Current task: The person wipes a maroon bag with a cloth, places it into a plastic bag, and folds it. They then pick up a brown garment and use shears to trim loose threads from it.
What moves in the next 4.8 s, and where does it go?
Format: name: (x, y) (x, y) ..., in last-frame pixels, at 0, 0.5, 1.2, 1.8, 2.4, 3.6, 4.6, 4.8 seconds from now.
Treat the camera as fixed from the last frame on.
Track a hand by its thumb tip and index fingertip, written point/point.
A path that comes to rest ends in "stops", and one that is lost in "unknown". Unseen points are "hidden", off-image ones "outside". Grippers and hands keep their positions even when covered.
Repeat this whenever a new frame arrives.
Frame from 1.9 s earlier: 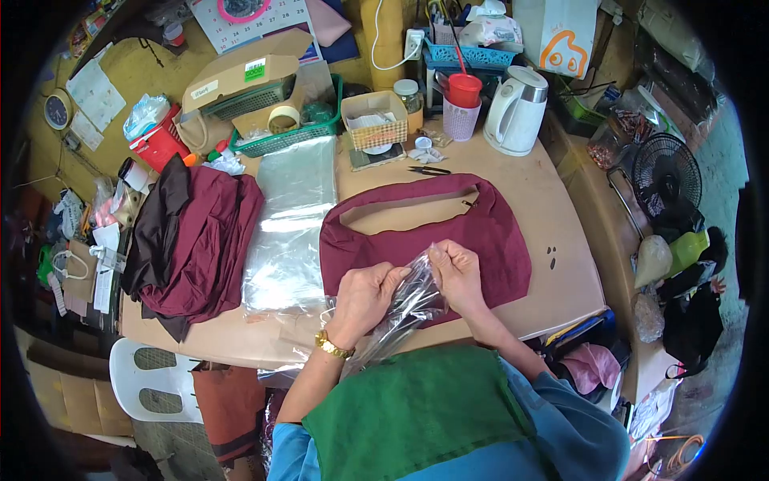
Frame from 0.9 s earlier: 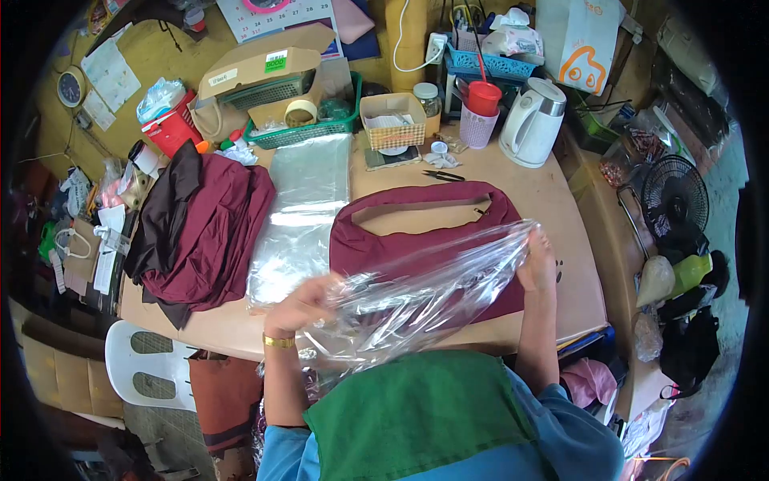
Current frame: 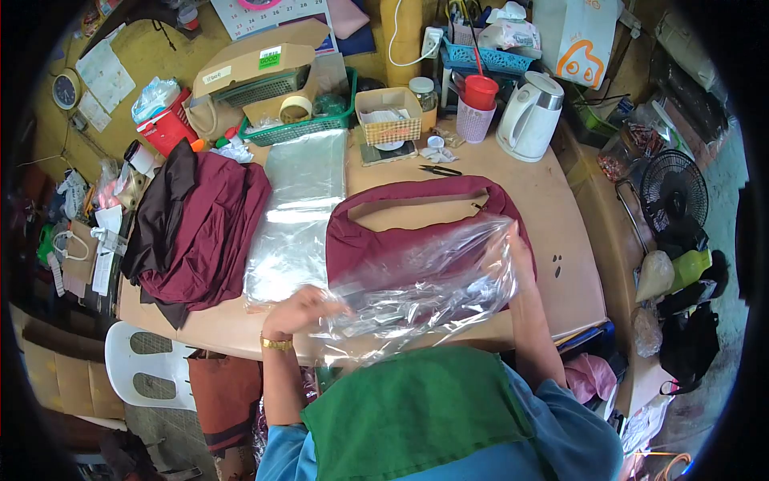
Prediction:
maroon shoulder bag: (423, 255) (423, 255) (423, 255) (423, 255) (439, 275) (446, 266) (432, 263) (432, 259)
clear plastic bag: (421, 292) (377, 293) (417, 278) (417, 271) (408, 234) (402, 213) (415, 212) (422, 215)
left hand: (328, 299)/(340, 293) (285, 266)/(297, 268) (303, 302)/(316, 299) (309, 310)/(317, 277) (361, 324)/(361, 301) (386, 270)/(352, 249) (426, 280)/(393, 241) (430, 288)/(401, 243)
right hand: (502, 235)/(491, 248) (485, 300)/(476, 304) (514, 225)/(500, 237) (543, 214)/(531, 243) (463, 281)/(462, 246) (486, 270)/(495, 237) (504, 313)/(483, 294) (494, 290)/(480, 274)

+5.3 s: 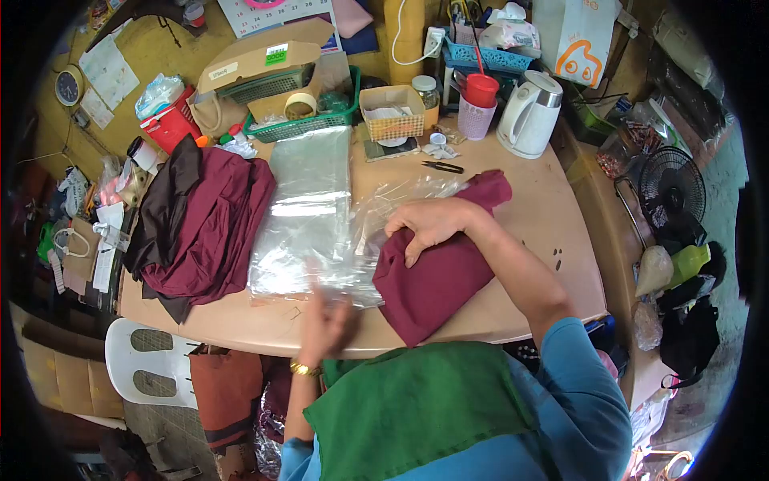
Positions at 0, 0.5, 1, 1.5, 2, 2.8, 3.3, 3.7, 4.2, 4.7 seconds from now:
maroon shoulder bag: (435, 271) (390, 242) (382, 211) (474, 211) (406, 234) (428, 228) (436, 286) (425, 229) (463, 216) (455, 209)
clear plastic bag: (367, 234) (270, 246) (279, 259) (296, 225) (393, 220) (439, 240) (455, 256) (457, 259) (472, 246) (483, 229)
left hand: (341, 307)/(323, 279) (200, 313)/(186, 301) (240, 326)/(246, 320) (248, 287)/(237, 249) (357, 299)/(395, 263) (462, 346)/(500, 306) (470, 241)/(476, 227) (509, 294)/(538, 259) (442, 316)/(473, 268) (484, 317)/(511, 304)
right hand: (412, 266)/(400, 245) (373, 233)/(370, 221) (367, 207)/(358, 190) (487, 195)/(493, 187) (411, 197)/(399, 191) (416, 242)/(406, 214) (402, 277)/(387, 246) (440, 240)/(429, 204) (421, 247)/(405, 214) (408, 235)/(390, 209)

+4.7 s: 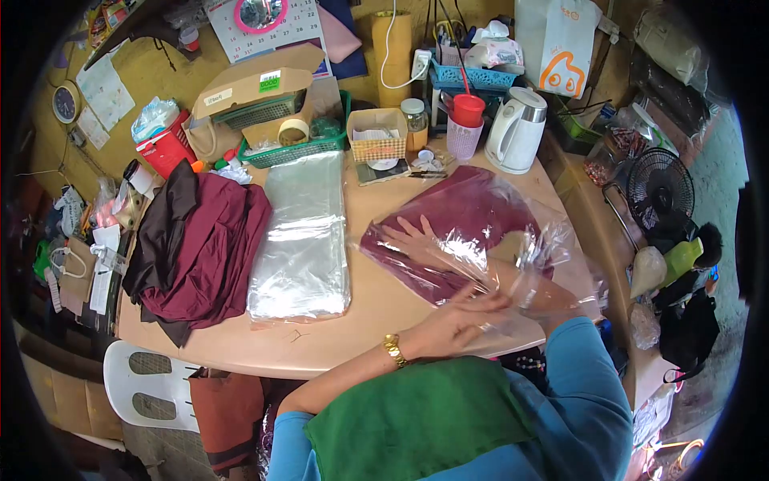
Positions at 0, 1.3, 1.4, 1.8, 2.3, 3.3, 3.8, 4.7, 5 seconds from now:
maroon shoulder bag: (447, 228) (434, 268) (433, 269) (425, 271) (349, 244) (360, 287) (335, 276) (357, 284) (358, 284)
clear plastic bag: (475, 247) (472, 268) (470, 269) (473, 275) (407, 230) (412, 274) (389, 274) (395, 278) (398, 276)
left hand: (480, 330)/(504, 316) (379, 313)/(378, 304) (380, 319)/(376, 305) (366, 314)/(371, 309) (266, 285)/(267, 279) (301, 243)/(270, 222) (439, 250)/(442, 247) (337, 256)/(310, 237) (319, 225)/(298, 220)
right hand: (402, 256)/(384, 231) (400, 238)/(400, 198) (401, 238)/(397, 198) (530, 288)/(507, 280) (505, 216)/(500, 211) (477, 240)/(489, 237) (442, 253)/(434, 247) (331, 249)/(325, 216) (333, 256)/(320, 220)

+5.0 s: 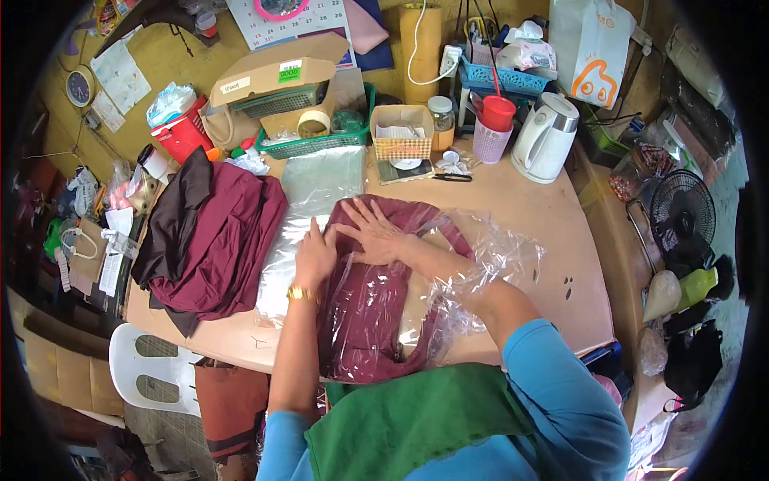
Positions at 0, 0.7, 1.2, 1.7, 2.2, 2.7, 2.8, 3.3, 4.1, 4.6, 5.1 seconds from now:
maroon shoulder bag: (373, 289) (363, 290) (371, 292) (370, 295) (374, 290) (376, 291) (374, 289) (329, 272) (301, 289) (326, 297) (322, 304)
clear plastic bag: (415, 283) (415, 288) (410, 286) (415, 284) (425, 285) (425, 282) (427, 278) (341, 196) (352, 285) (367, 279) (367, 279)
left hand: (336, 226)/(314, 217) (316, 207)/(296, 195) (358, 239)/(338, 212) (368, 295)/(353, 261) (365, 297)/(350, 268) (362, 297)/(348, 269) (352, 293)/(338, 266) (374, 302)/(382, 289) (422, 274)/(419, 238) (286, 249)/(286, 246) (252, 229)/(247, 229)
right hand: (349, 258)/(337, 220) (440, 278)/(432, 265) (462, 266)/(463, 238) (533, 240)/(510, 239) (495, 260)/(502, 233) (504, 238)/(515, 228) (511, 215)/(513, 208) outside (441, 250)/(438, 246) (506, 254)/(498, 253) (519, 232)/(525, 230)

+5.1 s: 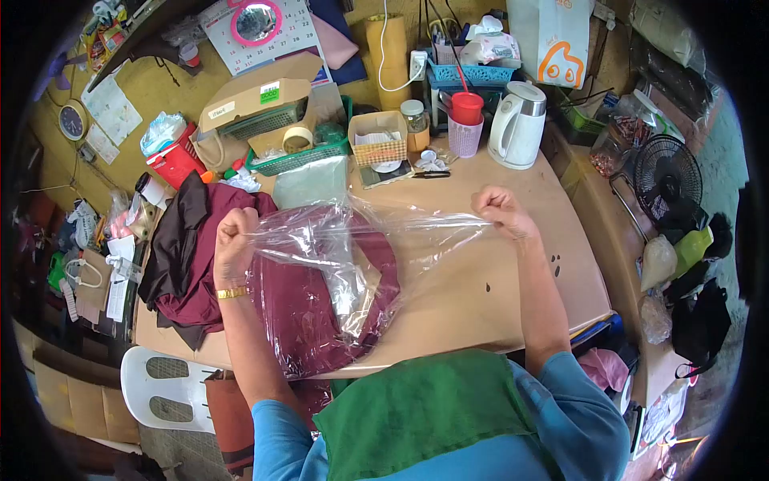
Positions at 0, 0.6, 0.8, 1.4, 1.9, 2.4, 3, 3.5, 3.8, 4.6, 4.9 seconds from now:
clear plastic bag: (348, 267) (349, 262) (337, 260) (341, 271) (332, 272) (335, 277) (339, 277) (345, 283) stops
left hand: (245, 232)/(241, 234) (253, 244)/(247, 244) (231, 228)/(231, 232) (362, 203)/(348, 162) (397, 241)/(369, 172) (395, 246)/(404, 229) (393, 257)/(390, 254) (418, 273)/(410, 250) (420, 276)/(418, 266) (417, 281)/(416, 272) (419, 282)/(416, 271)
right hand: (488, 212)/(494, 209) (500, 209)/(499, 215) (503, 195)/(499, 200) (429, 182)/(429, 177) (417, 204)/(411, 193) (396, 217)/(402, 201) (434, 206)/(439, 184) (410, 260)/(397, 258) (422, 251)/(410, 252) (420, 268)/(422, 265) (427, 270)/(426, 269)

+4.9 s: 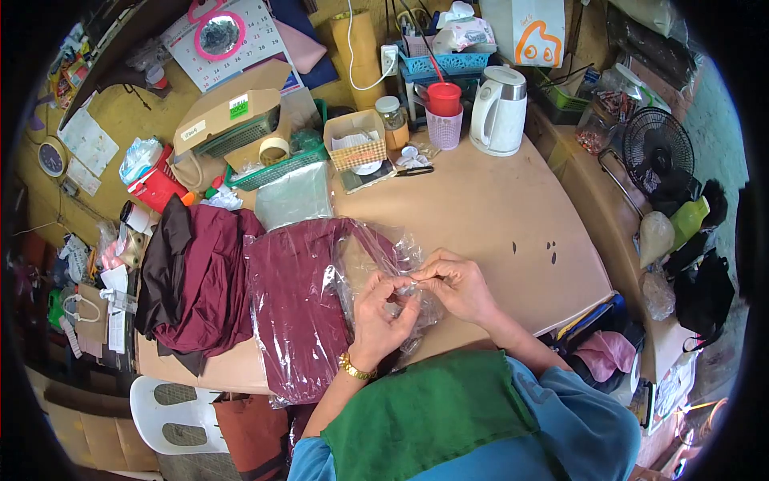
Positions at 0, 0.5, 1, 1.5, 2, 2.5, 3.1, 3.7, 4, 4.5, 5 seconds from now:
maroon shoulder bag: (305, 307) (306, 308) (303, 308) (305, 309) (308, 306) (312, 302) (341, 293) (426, 271) (423, 266) (421, 266) (426, 277)
clear plastic bag: (334, 303) (336, 303) (332, 297) (338, 304) (354, 292) (361, 292) (364, 276) (376, 274) (372, 275) (373, 276) (372, 284)
left hand: (410, 291)/(406, 280) (416, 288)/(417, 277) (386, 281)/(383, 279) (411, 294)/(411, 290) (374, 312)/(351, 285) (371, 312)/(349, 283) (434, 261)/(428, 245) (293, 339)/(305, 325) (277, 322)/(259, 310) (281, 322)/(258, 314) (252, 313)/(259, 330)
right hand: (418, 277)/(416, 277) (421, 278)/(415, 284) (461, 240)/(458, 239) (437, 252)/(437, 259) (424, 296)/(432, 268) (452, 217)/(455, 203) (482, 224)/(460, 219) (437, 305)/(436, 268) (409, 312)/(407, 274) (418, 307)/(412, 274) (396, 233)/(398, 206)

